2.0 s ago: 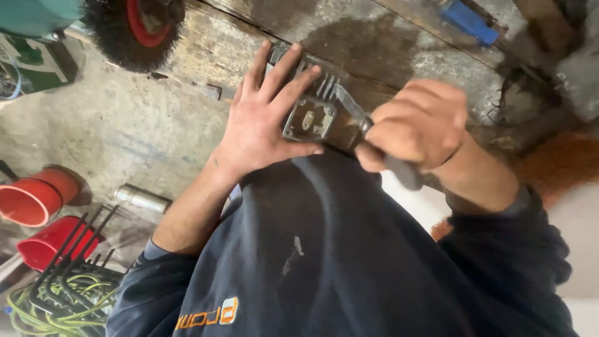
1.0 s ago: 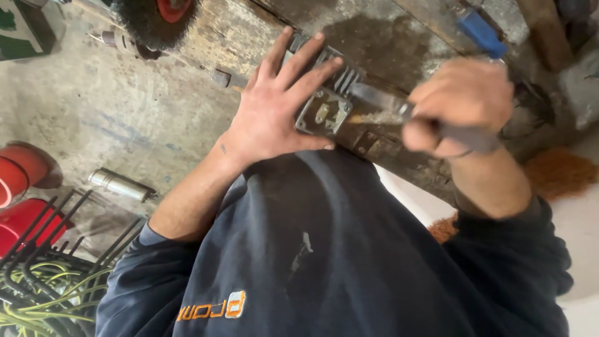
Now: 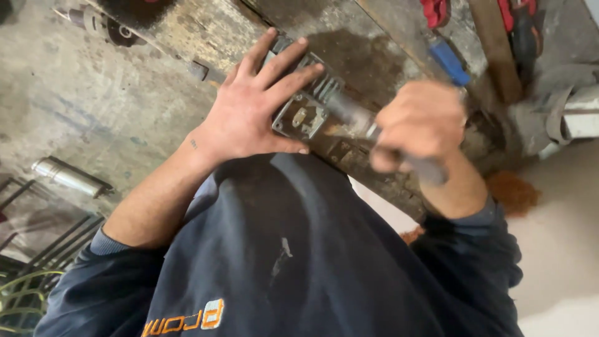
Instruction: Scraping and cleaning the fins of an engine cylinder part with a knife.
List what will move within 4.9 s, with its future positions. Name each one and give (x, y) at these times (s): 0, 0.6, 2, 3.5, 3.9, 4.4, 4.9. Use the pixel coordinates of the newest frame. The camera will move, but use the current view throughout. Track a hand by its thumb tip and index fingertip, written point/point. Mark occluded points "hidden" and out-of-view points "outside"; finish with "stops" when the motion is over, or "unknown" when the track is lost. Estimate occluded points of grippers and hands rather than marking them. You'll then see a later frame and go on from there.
dark-handled knife: (380, 136) (405, 114) (415, 75) (396, 116) (409, 113) (426, 90) (395, 115)
right hand: (366, 157)/(385, 132) (403, 132)/(415, 106) (452, 61)/(438, 52) (410, 125)/(410, 104) (408, 125)/(416, 101) (441, 107)/(456, 79) (389, 129)/(402, 108)

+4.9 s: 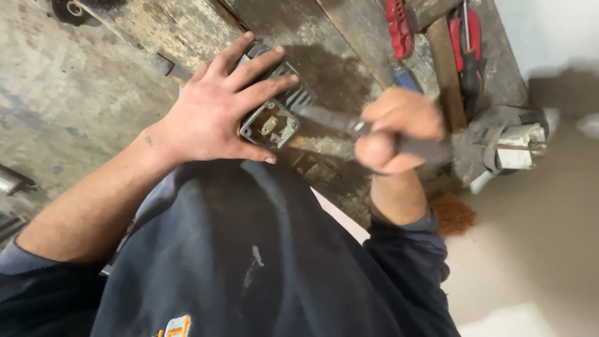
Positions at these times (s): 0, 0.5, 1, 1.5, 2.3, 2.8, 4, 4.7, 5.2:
dark-handled knife: (370, 130) (369, 129) (372, 124) (383, 121) (345, 156) (351, 152) (359, 138) (374, 149) (400, 133)
finned metal engine cylinder: (270, 96) (269, 100) (271, 101) (275, 97) (272, 98) (273, 97) (278, 106) (281, 106) (284, 111)
left hand: (268, 157)/(293, 79) (269, 162)/(292, 83) (272, 162)/(294, 84) (271, 158)/(297, 78) (272, 158)/(294, 79) (272, 158)/(295, 79) (278, 168)/(308, 93) (280, 167)/(308, 87) (280, 167)/(300, 82)
right hand: (365, 143)/(375, 125) (366, 156)/(374, 138) (350, 156)/(369, 143) (377, 152)/(387, 135) (339, 155)/(370, 150) (360, 167)/(374, 146) (346, 155)/(374, 137) (385, 160)/(396, 142) (476, 164)/(445, 141)

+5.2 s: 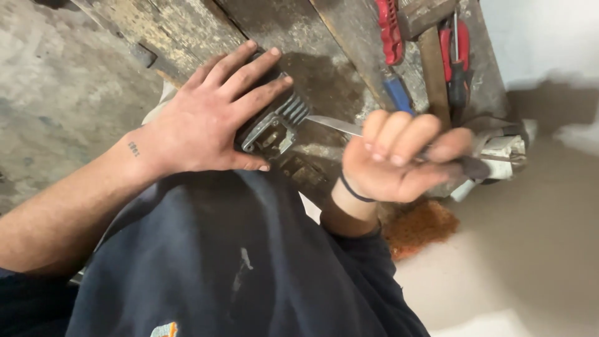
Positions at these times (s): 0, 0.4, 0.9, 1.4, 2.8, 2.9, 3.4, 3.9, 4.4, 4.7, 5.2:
dark-handled knife: (388, 140) (371, 152) (342, 148) (349, 143) (333, 158) (357, 139) (346, 152) (333, 163) (330, 157) (332, 152) (343, 145)
right hand: (461, 177)/(432, 151) (465, 213)/(393, 188) (416, 206)/(355, 166) (411, 201)/(363, 160) (429, 206)/(352, 183) (436, 205)/(363, 170) (439, 199)/(356, 175) (430, 225)/(347, 187) (406, 226)/(339, 177) (422, 210)/(343, 171) (404, 220)/(353, 163)

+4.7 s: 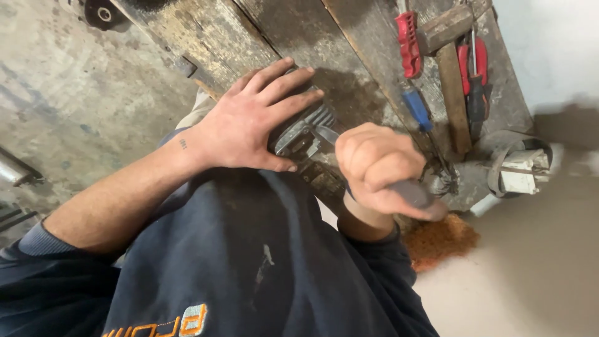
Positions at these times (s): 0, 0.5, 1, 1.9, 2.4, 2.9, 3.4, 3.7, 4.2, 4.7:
dark-handled knife: (365, 159) (374, 154) (372, 168) (361, 173) (358, 173) (368, 165) (383, 156) (380, 161) (370, 154) (367, 160)
right hand: (450, 214)/(374, 177) (432, 223)/(383, 171) (401, 228)/(366, 194) (436, 244)/(368, 198) (444, 241)/(369, 200) (445, 240)/(376, 196) (464, 218)/(396, 181) (418, 242)/(376, 183) (435, 221)/(375, 173) (428, 241)/(367, 182)

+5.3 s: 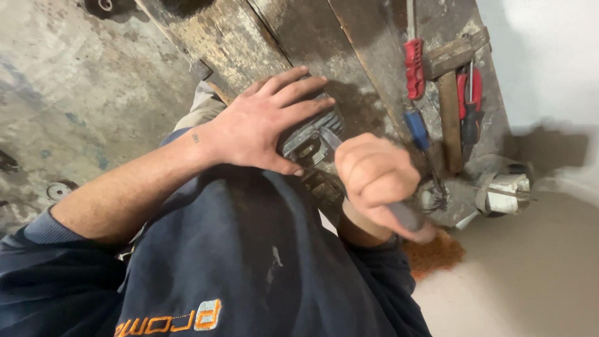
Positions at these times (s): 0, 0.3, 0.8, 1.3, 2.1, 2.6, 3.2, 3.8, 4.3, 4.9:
dark-handled knife: (365, 175) (360, 178) (362, 178) (377, 164) (370, 164) (380, 153) (354, 179) (368, 164) (368, 164) (380, 151)
right hand: (446, 240)/(373, 194) (407, 239)/(360, 196) (404, 239)/(376, 203) (458, 232)/(391, 187) (433, 227)/(373, 183) (453, 205)/(397, 166) (362, 252)/(345, 207) (433, 228)/(376, 182) (432, 225)/(375, 180) (461, 204)/(399, 170)

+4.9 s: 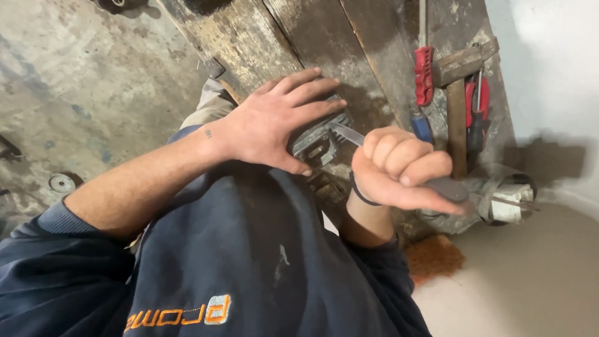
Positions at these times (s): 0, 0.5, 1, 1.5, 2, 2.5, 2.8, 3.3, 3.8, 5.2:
dark-handled knife: (390, 155) (382, 171) (391, 159) (393, 154) (408, 141) (436, 146) (442, 154) (433, 164) (419, 163) (429, 165)
finned metal engine cylinder: (314, 124) (315, 125) (315, 124) (316, 124) (314, 123) (318, 125) (318, 123) (330, 123) (329, 116) (324, 117)
left hand: (303, 172)/(342, 101) (304, 170)/(343, 101) (304, 171)/(343, 101) (304, 172)/(344, 102) (303, 172)/(344, 101) (302, 171)/(342, 98) (303, 168)/(337, 89) (304, 172)/(346, 99) (308, 163)/(343, 88) (307, 162)/(341, 88)
right hand: (469, 211)/(409, 175) (451, 249)/(393, 196) (472, 213)/(411, 178) (476, 203)/(411, 172) (483, 182)/(425, 157) (508, 195)/(460, 162) (491, 185)/(454, 163) (489, 194)/(444, 173) (465, 187)/(420, 172) (477, 199)/(419, 199)

